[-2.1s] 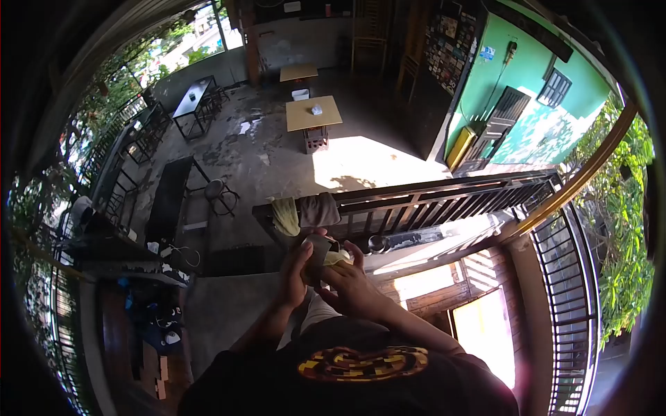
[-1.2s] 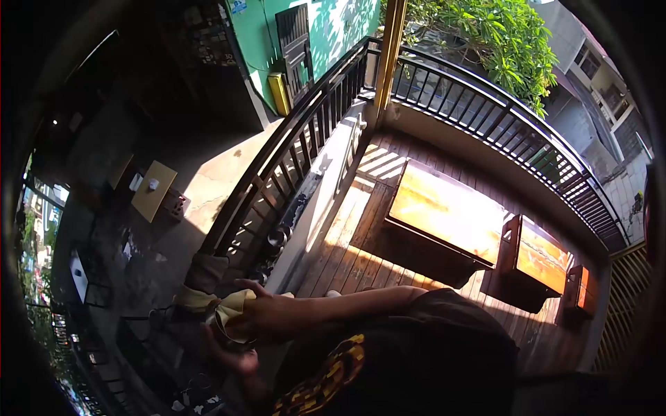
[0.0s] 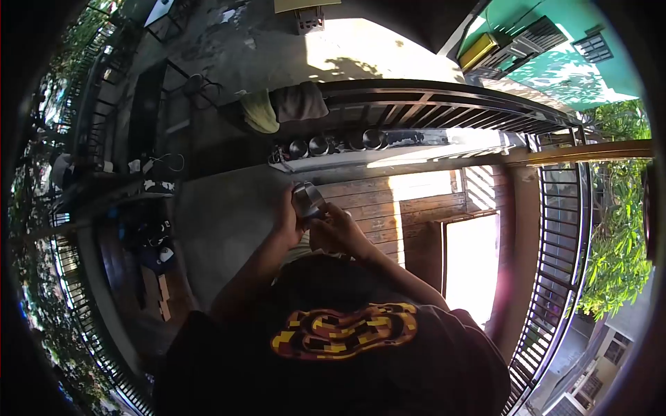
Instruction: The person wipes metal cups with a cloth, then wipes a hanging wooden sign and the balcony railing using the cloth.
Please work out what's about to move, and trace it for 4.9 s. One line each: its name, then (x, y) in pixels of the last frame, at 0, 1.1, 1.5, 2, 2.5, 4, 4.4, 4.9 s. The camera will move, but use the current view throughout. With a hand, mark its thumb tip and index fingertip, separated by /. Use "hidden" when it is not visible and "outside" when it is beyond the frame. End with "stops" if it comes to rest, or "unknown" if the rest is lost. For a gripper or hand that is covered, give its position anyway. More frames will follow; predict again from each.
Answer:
yellow cleaning cloth: (315, 235) (339, 159) (348, 177) (347, 174) (322, 117) (173, 196) (176, 206) (232, 145)
steel cup: (307, 201) (339, 142) stops
steel cup: (318, 146) (318, 146) (318, 147) (323, 177) (313, 144) (201, 205) (186, 225) (216, 171)
left hand: (288, 184)/(309, 189) (312, 172)/(312, 169) (320, 166)/(320, 162) (320, 177)/(324, 176) (317, 149)/(323, 134) (195, 224)/(198, 214) (169, 241)/(170, 230) (183, 188)/(190, 171)
right hand: (316, 224)/(317, 211) (338, 159)/(339, 145) (355, 179)/(355, 174) (351, 184)/(353, 178) (314, 147)/(319, 121) (171, 190)/(169, 176) (206, 220)/(178, 212) (237, 146)/(227, 144)

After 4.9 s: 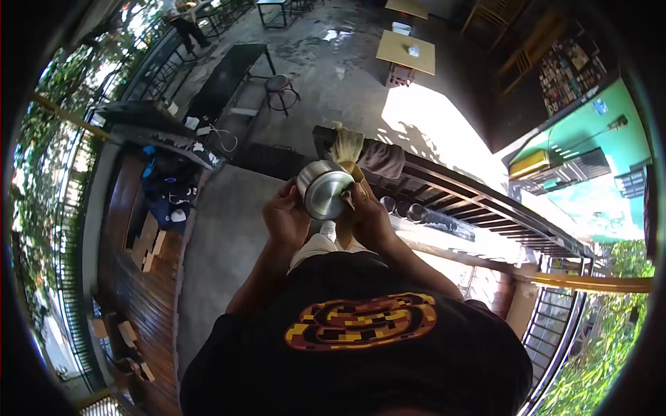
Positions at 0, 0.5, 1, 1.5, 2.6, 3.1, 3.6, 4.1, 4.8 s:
yellow cleaning cloth: (354, 179) (347, 214) (341, 217) (358, 197) hidden (384, 268) (367, 260) (370, 252) (374, 241)
steel cup: (326, 189) (325, 218) (334, 213) (345, 210) (368, 222) (357, 206) (363, 229) (399, 205) (399, 202)
left hand: (291, 186)/(305, 176) (315, 190)/(327, 195) (341, 189)/(351, 174) (347, 190)/(356, 183) (375, 215)/(382, 196) (356, 186)/(359, 185) (347, 212)/(349, 224) (339, 212)/(338, 214) (347, 205)/(350, 202)
right hand: (362, 183)/(345, 174) (347, 221)/(343, 206) (347, 228)/(334, 203) (361, 229)/(357, 215) (373, 243)/(373, 238) (398, 244)/(381, 232) (358, 242)/(358, 240) (389, 214)/(391, 212) (377, 242)/(381, 241)

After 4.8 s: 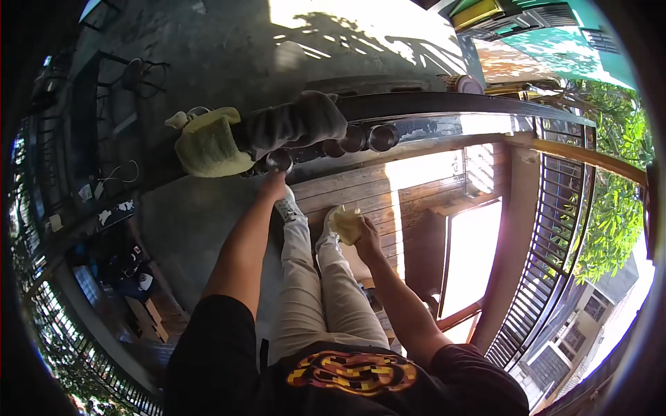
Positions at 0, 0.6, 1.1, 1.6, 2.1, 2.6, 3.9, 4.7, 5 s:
yellow cleaning cloth: (347, 224) (449, 290) (480, 385) (531, 354) (517, 367) (482, 386) (475, 399) (511, 388) (506, 401)
steel cup: (278, 161) (335, 246) (391, 307) (469, 386) (460, 384) (442, 401) (445, 409) (465, 401) (455, 396)
left hand: (282, 182)/(284, 174) (335, 269)/(335, 262) (385, 358)/(380, 345) (452, 415)/outside outside outside outside outside outside/(441, 412)
right hand: (352, 225)/(355, 216) (504, 270)/(473, 272) (474, 392)/(477, 382) (463, 382)/(514, 379) (527, 365)/(529, 364) (462, 400)/(462, 391) outside/(446, 402) (504, 402)/(492, 388) (511, 411)/(502, 396)

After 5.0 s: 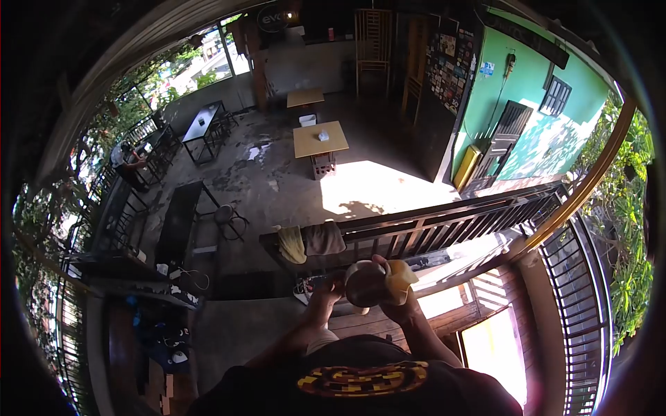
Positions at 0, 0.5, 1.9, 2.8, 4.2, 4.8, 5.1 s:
yellow cleaning cloth: (399, 280) (390, 296) (370, 307) (359, 308) (382, 285) (388, 273) (368, 286)
steel cup: (366, 284) (354, 295) (355, 295) (343, 282) (359, 292) (336, 273) (341, 286)
left hand: (346, 289)/(351, 275) (339, 277)/(344, 266) (359, 304)/(358, 272) (341, 287)/(343, 266) (366, 307)/(367, 270) (336, 276)/(339, 258) (339, 276)/(355, 284)
right hand: (397, 275)/(377, 260) (384, 296)/(370, 285) (353, 319)/(345, 298) (348, 320)/(341, 299) (362, 286)/(365, 269) (409, 257)/(397, 257) (351, 311)/(349, 295)

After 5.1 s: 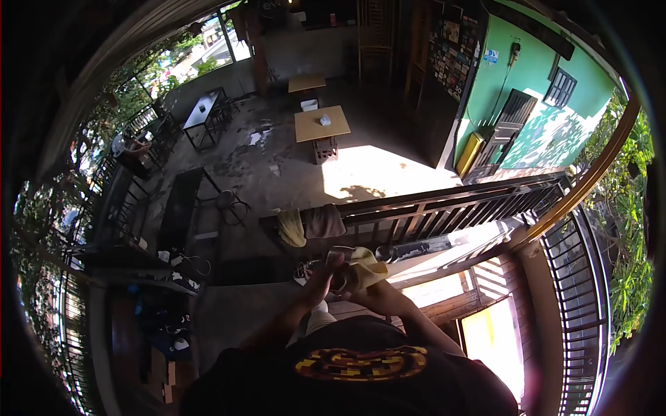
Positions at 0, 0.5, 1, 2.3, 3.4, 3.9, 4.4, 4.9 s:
yellow cleaning cloth: (365, 268) (369, 284) (386, 272) (381, 263) (369, 316) (369, 292) (366, 273) (372, 270)
steel cup: (338, 268) (350, 276) (338, 253) (348, 274) (351, 281) (368, 270) (374, 252) (374, 252)
left hand: (336, 258)/(353, 267) (352, 279)/(355, 264) (320, 240)/(338, 239) (338, 256)/(340, 252) (354, 255)/(352, 241) (361, 213)/(358, 201) stops
right hand: (347, 294)/(347, 278) (351, 307)/(343, 292) (385, 284)/(369, 272) (365, 271)/(369, 259) (360, 293)/(359, 292) (366, 278)/(364, 278) (372, 252)/(368, 261) (385, 260)/(381, 266)

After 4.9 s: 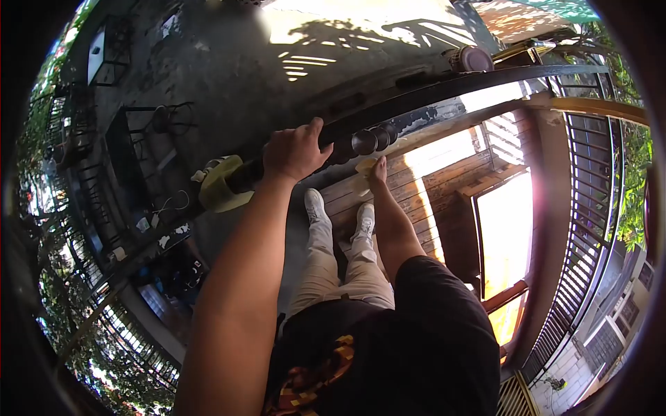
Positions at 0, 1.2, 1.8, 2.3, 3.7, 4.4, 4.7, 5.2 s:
yellow cleaning cloth: (365, 168) (389, 191) (412, 289) (325, 385) outside outside outside outside
left hand: (329, 144)/(317, 125) (337, 142)/(323, 125) (345, 199)/(346, 180) (311, 364)/(316, 354) outside outside outside outside
right hand: (382, 154)/(376, 157) (390, 191)/(395, 187) (414, 290)/(417, 286) (327, 389)/(331, 381) (294, 409)/(297, 407) outside outside outside

